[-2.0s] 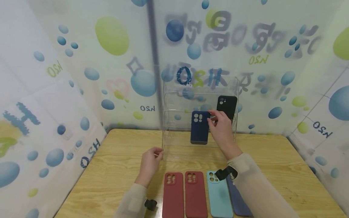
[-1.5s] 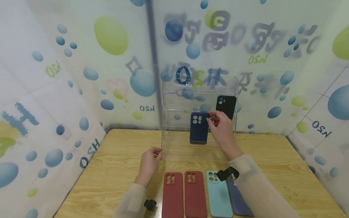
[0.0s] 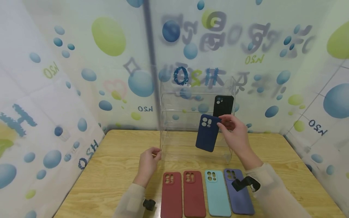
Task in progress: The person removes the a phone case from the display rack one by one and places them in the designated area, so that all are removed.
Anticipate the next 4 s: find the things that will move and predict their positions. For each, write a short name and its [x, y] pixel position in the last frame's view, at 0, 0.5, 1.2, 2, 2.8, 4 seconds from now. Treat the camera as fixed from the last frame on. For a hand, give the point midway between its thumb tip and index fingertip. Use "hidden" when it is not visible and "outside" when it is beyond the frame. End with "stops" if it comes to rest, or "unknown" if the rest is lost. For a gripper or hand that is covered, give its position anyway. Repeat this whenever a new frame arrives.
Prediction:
navy blue phone case: [208, 133] [218, 141] [236, 151] [259, 167] [261, 186] [259, 192]
right hand: [215, 121] [225, 128] [244, 136] [264, 150] [261, 165] [259, 167]

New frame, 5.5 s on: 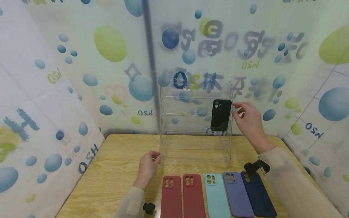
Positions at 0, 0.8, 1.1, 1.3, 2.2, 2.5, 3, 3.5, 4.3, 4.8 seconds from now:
black phone case: [221, 115] [220, 116] [220, 117] [220, 116] [228, 106] [238, 111] [250, 126] [263, 146] [279, 181] hidden
right hand: [230, 108] [225, 104] [226, 105] [225, 105] [239, 99] [250, 103] [263, 116] [273, 133] [279, 161] unknown

